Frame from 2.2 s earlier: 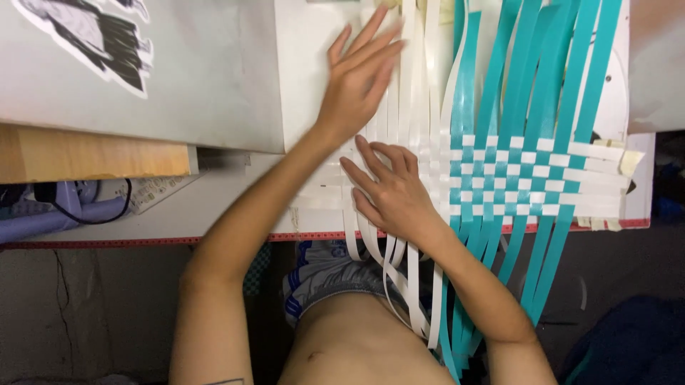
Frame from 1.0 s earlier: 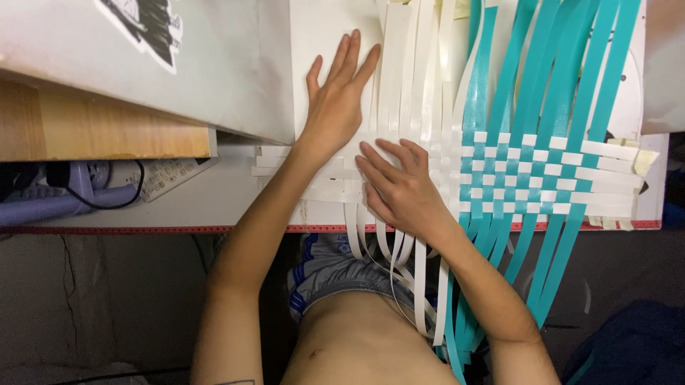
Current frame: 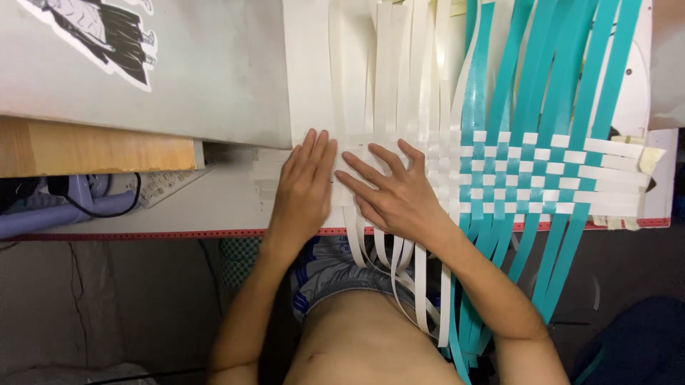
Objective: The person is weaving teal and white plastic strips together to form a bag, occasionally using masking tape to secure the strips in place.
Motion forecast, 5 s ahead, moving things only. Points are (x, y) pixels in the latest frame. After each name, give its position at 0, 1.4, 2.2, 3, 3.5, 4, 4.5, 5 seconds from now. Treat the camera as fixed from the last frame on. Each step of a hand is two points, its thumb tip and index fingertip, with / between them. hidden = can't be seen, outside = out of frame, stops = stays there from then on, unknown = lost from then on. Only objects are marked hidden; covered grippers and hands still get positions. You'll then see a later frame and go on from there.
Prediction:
left hand: (324, 173)/(338, 142) (328, 173)/(333, 139) (327, 174)/(339, 141) (325, 174)/(340, 142) (320, 175)/(336, 139) (322, 174)/(338, 140) (323, 172)/(337, 140) (348, 189)/(353, 155)
right hand: (356, 192)/(336, 174) (360, 212)/(348, 197) (376, 205)/(347, 196) (378, 202)/(352, 199) (377, 211)/(352, 194) stops

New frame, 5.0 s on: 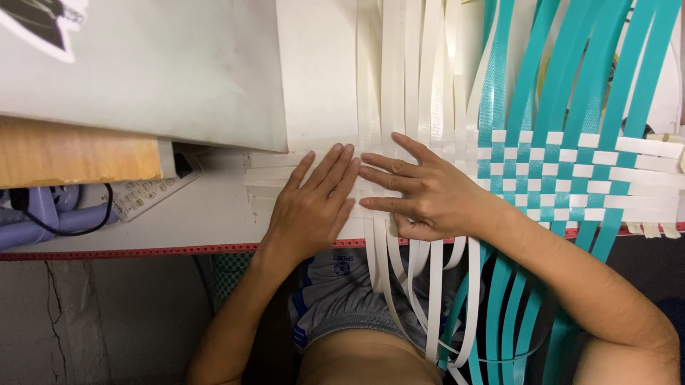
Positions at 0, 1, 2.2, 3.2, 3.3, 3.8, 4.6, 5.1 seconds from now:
roll of masking tape: hidden hidden outside (366, 149) (361, 129) (327, 102) (392, 155) (384, 178)
left hand: (353, 196)/(358, 158) (362, 197)/(369, 154) (360, 197)/(369, 154) (364, 199)/(357, 155) (363, 199)/(357, 153) (362, 199)/(354, 153) (357, 195)/(337, 146) (351, 190)/(353, 175)
right hand: (388, 215)/(356, 202) (396, 219)/(381, 199) outside (385, 133)/(362, 119) (373, 107)/(353, 111) (337, 57)/(340, 89) (411, 109)/(401, 142) (396, 137)/(394, 162)

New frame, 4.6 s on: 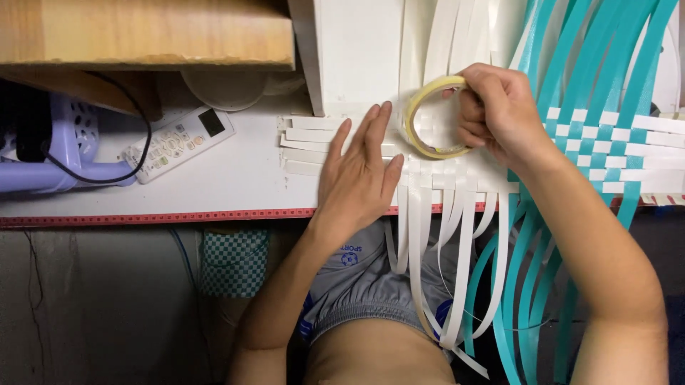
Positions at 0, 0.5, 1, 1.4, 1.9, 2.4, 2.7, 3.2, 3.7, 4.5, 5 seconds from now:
roll of masking tape: (440, 118) (431, 141) (459, 179) (448, 215) (436, 220) (419, 162) (415, 154) (403, 141) (376, 120) (371, 110) (372, 109)
left hand: (400, 159)/(386, 107) (392, 155)/(391, 142) (391, 153)/(391, 151) (386, 153)/(391, 150) (396, 152)/(392, 145) (394, 163)/(391, 147) (415, 182)/(398, 141) (418, 190)/(393, 167) (403, 161)/(400, 147) (388, 152)/(386, 150) (378, 147)/(383, 142)
right hand: (464, 72)/(452, 104) (447, 99)/(443, 124) (469, 144)/(443, 157) (448, 187)/(407, 166) (423, 168)/(400, 188) (423, 111)/(403, 123) (406, 96)/(392, 106) (390, 75)/(404, 90) (354, 31)/(365, 33) (373, 37)/(375, 9) (366, 52)/(376, 42)

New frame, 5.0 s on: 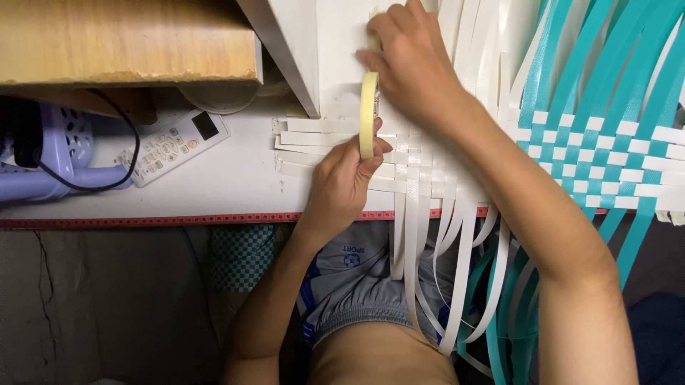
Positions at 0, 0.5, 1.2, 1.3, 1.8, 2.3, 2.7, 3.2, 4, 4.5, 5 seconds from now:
roll of masking tape: (369, 115) (358, 120) (361, 200) (364, 210) (363, 263) (360, 268) (356, 248) stops
left hand: (375, 155)/(380, 149) (362, 157)/(373, 152) (360, 226)/(374, 214) (362, 235)/(376, 223) (366, 269)/(371, 282) (365, 250)/(363, 271) (364, 247)/(364, 266) (365, 249)/(362, 267) (364, 260)/(354, 271) (355, 247)/(355, 264) (358, 248)/(359, 266)
right hand: (367, 53)/(377, 43) (360, 60)/(376, 53) (365, 51)/(374, 54) (364, 51)/(374, 54) (364, 51)/(374, 55) (364, 52)/(376, 58) (363, 105)/(368, 62) (358, 190)/(351, 148) (368, 272)/(358, 261) (358, 218)/(345, 227) (362, 219)/(348, 236)

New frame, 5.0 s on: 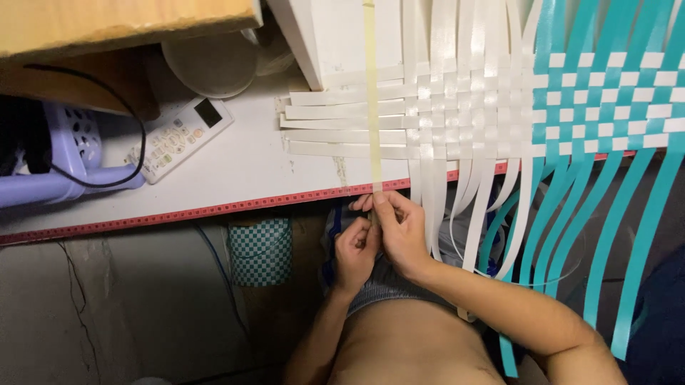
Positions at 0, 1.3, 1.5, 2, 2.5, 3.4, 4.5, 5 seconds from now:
roll of masking tape: (372, 222) (349, 269) (380, 266) (403, 260) (406, 245) (403, 238) (400, 250) (400, 249)
left hand: (374, 224)/(377, 241) (352, 272)/(357, 287) (381, 291)/(392, 300) (410, 277)/(410, 287) (423, 288)/(413, 277) (424, 273)/(409, 260) (418, 271)/(409, 271) (419, 273)/(406, 275)
right hand: (375, 190)/(362, 209) (341, 249)/(335, 249) (381, 250)/(366, 237) (404, 198)/(393, 192) (410, 159)/(410, 141) (380, 39)/(391, 48) (389, 30)/(386, 3) (423, 121)/(393, 107)

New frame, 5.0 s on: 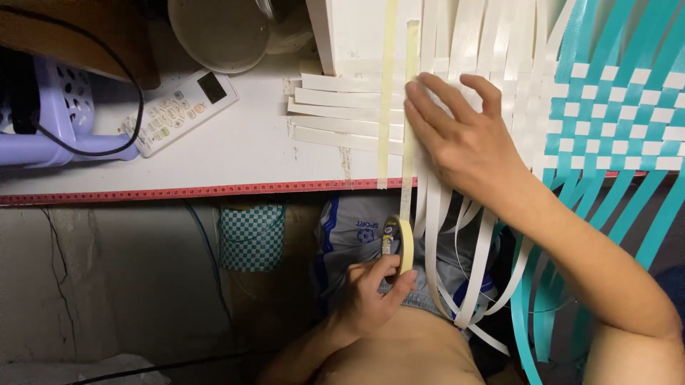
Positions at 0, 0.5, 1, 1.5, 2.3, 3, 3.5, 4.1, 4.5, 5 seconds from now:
roll of masking tape: (398, 249) (396, 252) (395, 249) (393, 243) (394, 237) (393, 229) (394, 235) (391, 236) (382, 241) (318, 294)
left hand: (415, 275)/(402, 276) (412, 280)/(402, 280) (409, 275)/(400, 278) (404, 265)/(397, 276) (403, 260)/(398, 269) (405, 250)/(396, 260) (401, 254)/(400, 267) (393, 255)/(397, 269) (387, 258)/(391, 269) (332, 320)/(334, 319)
right hand: (436, 121)/(407, 103) (445, 143)/(407, 115) (452, 149)/(419, 131) (443, 158)/(413, 151) (419, 234)/(408, 218) (406, 186)/(393, 195) (408, 188)/(393, 198) (406, 190)/(392, 200) (403, 187)/(385, 196) (332, 239)/(333, 253)

